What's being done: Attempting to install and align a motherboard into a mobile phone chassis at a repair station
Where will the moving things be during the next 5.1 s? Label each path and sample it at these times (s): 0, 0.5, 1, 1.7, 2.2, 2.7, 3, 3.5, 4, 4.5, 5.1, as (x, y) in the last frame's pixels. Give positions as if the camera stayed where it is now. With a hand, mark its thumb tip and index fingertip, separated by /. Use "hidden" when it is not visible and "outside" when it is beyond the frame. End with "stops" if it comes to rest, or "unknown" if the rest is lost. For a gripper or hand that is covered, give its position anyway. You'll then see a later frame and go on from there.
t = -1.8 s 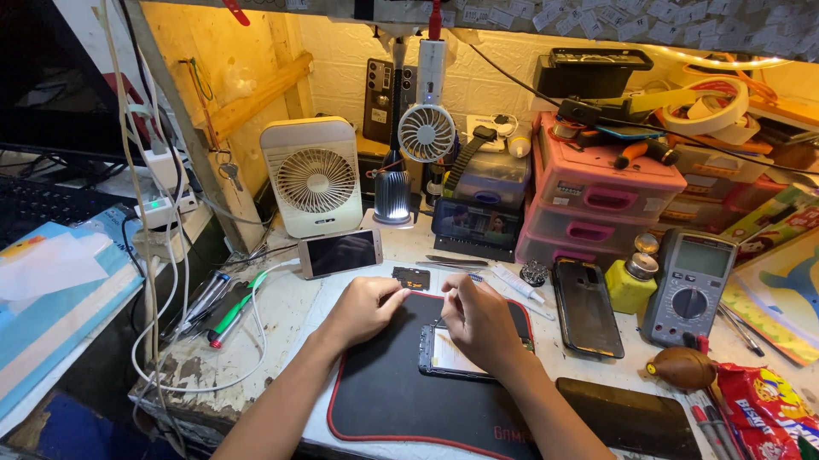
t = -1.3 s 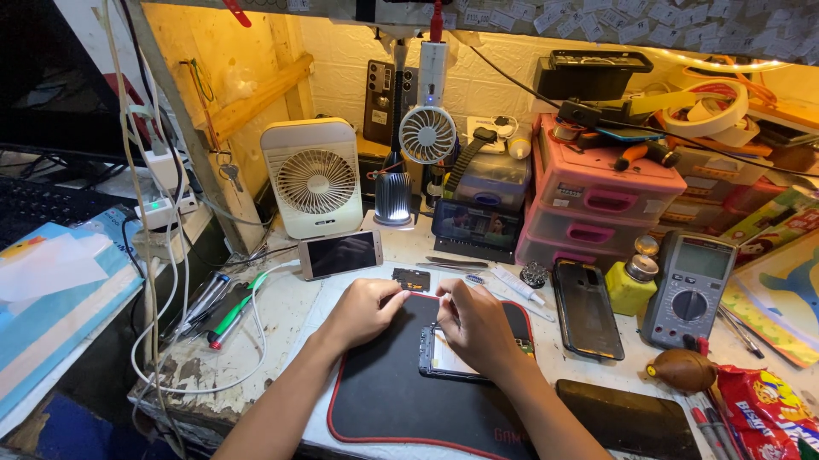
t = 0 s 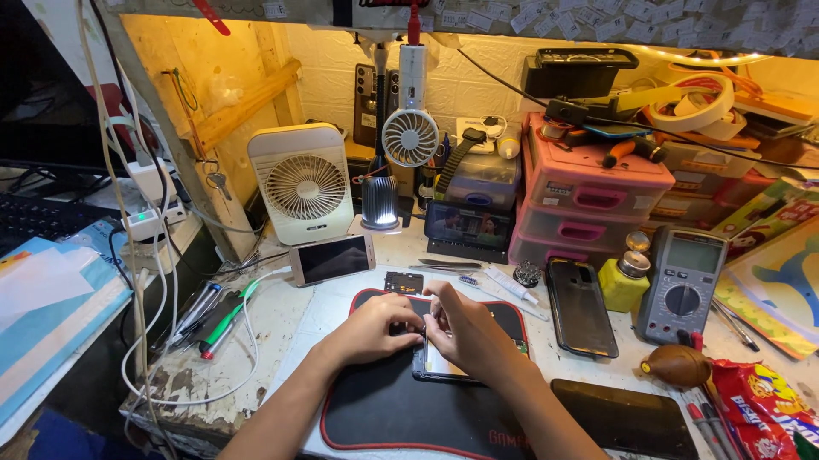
small precision screwdriver: (429, 317) (432, 315) (438, 308) (429, 308) (414, 302) (414, 302) (399, 297) (420, 308) (411, 297) stops
left hand: (421, 340)/(420, 334) (422, 335)/(421, 334) (385, 294)/(363, 310) (390, 304)/(373, 319) (393, 303)/(377, 319) (387, 298)/(370, 313) (387, 299)/(371, 315) (389, 297)/(369, 316) (387, 286)/(366, 313) (401, 307)/(399, 313) (407, 319)/(409, 317)
right hand: (427, 325)/(426, 298) (430, 324)/(428, 296) (431, 320)/(431, 293) (426, 311)/(426, 286) (412, 308)/(415, 293) (413, 309)/(404, 288) (407, 313)/(402, 293) (410, 318)/(412, 292) (419, 309)/(413, 293) stops

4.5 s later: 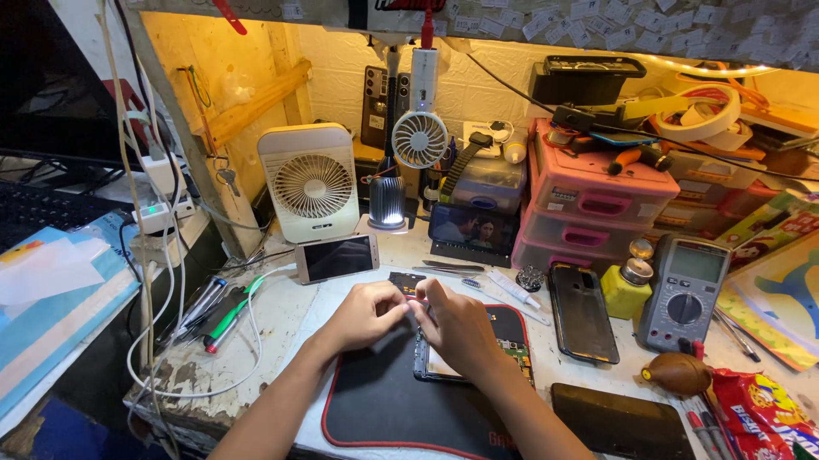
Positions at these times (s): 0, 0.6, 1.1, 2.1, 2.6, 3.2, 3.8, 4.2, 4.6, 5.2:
small precision screwdriver: (415, 299) (417, 300) (417, 299) (422, 307) (420, 308) (420, 309) (427, 318) stops
left hand: (405, 307)/(402, 313) (410, 319)/(412, 318) (413, 329)/(413, 322) (387, 296)/(372, 312) (386, 298)/(368, 313) (387, 299)/(369, 314) (390, 304)/(372, 318) (390, 301)/(372, 315) (390, 295)/(370, 313) (386, 290)/(369, 313)
right hand: (422, 306)/(418, 297) (422, 308)/(418, 295) (428, 307)/(419, 292) (425, 309)/(418, 302) (425, 311)/(417, 302) (423, 311)/(415, 303) (421, 319)/(415, 302) (433, 332)/(419, 312) (413, 332)/(419, 309) (425, 324)/(418, 315)

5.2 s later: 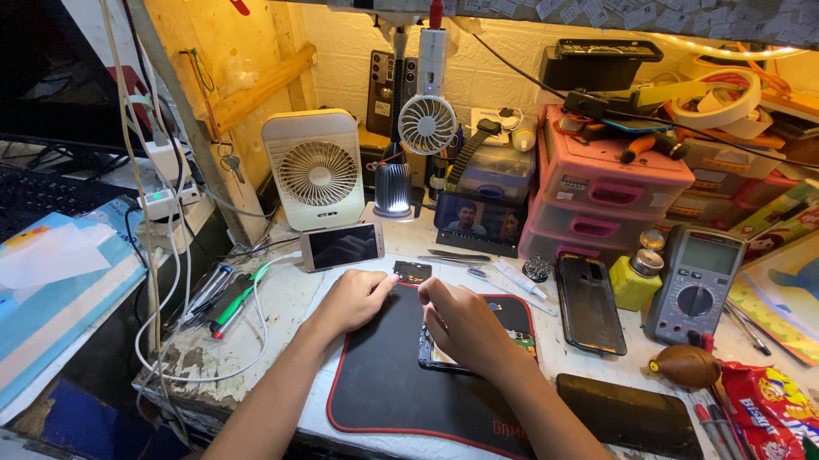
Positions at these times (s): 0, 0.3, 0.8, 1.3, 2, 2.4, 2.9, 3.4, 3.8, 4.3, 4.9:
left hand: (391, 279)/(374, 301) (391, 282)/(377, 299) (407, 305)/(407, 310) (413, 325)/(420, 321) (379, 280)/(382, 278) (388, 292)/(394, 289) (389, 293)/(396, 290) (388, 285)/(393, 286) (385, 282)/(389, 284) (385, 283)/(389, 285) (405, 306)/(404, 304)
right hand: (429, 313)/(423, 303) (429, 311)/(423, 303) (429, 309)/(423, 298) (431, 304)/(426, 295) (437, 298)/(431, 292) (437, 300)/(430, 293) (436, 301)/(427, 293) (432, 309)/(423, 304) (426, 311)/(420, 305) (423, 313)/(420, 306) (420, 322)/(426, 304)

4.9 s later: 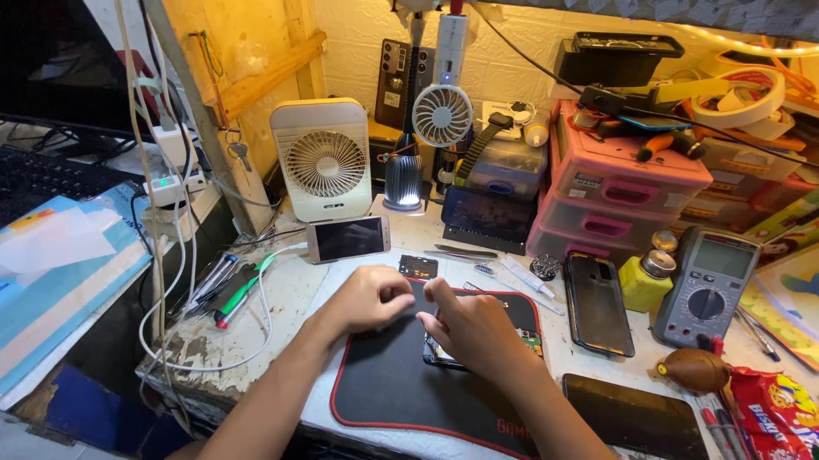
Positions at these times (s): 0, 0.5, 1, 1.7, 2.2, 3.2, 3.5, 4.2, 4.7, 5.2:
small precision screwdriver: (435, 312) (431, 323) (433, 302) hidden hidden (435, 295) (440, 300) (433, 309) stops
left hand: (411, 303)/(410, 301) (445, 398)/(447, 353) (444, 350)/(438, 331) (427, 335)/(433, 310) (437, 323)/(438, 317) (426, 328)/(428, 314) (420, 302)/(417, 302) (402, 282)/(396, 292) (401, 284)/(393, 294) (398, 280)/(379, 296)
right hand: (426, 320)/(433, 302) (431, 328)/(434, 307) (429, 308)/(433, 287) (432, 316)/(429, 296) (430, 302)/(432, 293) (439, 298)/(434, 288) (446, 295)/(441, 288) (437, 308)/(432, 301) (431, 309)/(427, 301) (430, 323)/(433, 307)

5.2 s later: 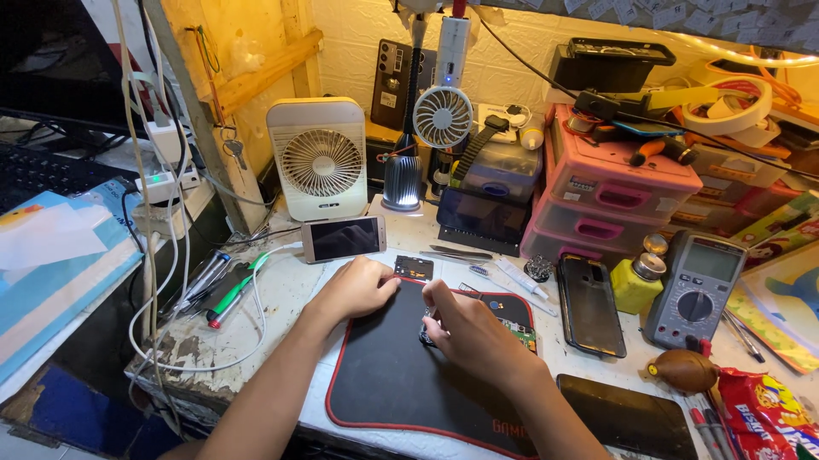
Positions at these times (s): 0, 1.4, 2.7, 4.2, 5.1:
left hand: (395, 281)/(375, 297) (398, 273)/(375, 289) (412, 324)/(416, 320) (389, 285)/(392, 285) (387, 278)/(388, 283)
right hand: (427, 324)/(431, 308) (420, 317)/(426, 307) (440, 313)/(435, 302) stops

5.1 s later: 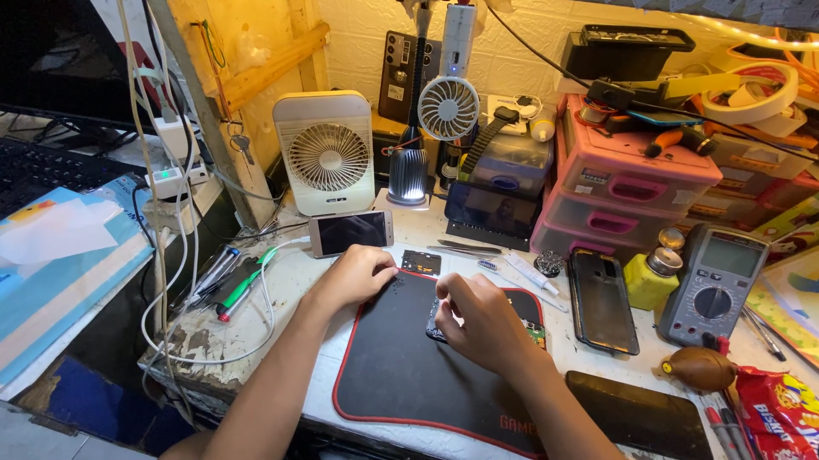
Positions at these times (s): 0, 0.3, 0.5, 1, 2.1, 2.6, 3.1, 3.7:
right hand: (446, 304)/(440, 299) (444, 306)/(436, 298) (443, 306)/(436, 299) (438, 304)/(432, 294) (432, 314)/(441, 297) (428, 312)/(440, 295) (428, 314)/(440, 297) (444, 316)/(442, 302)

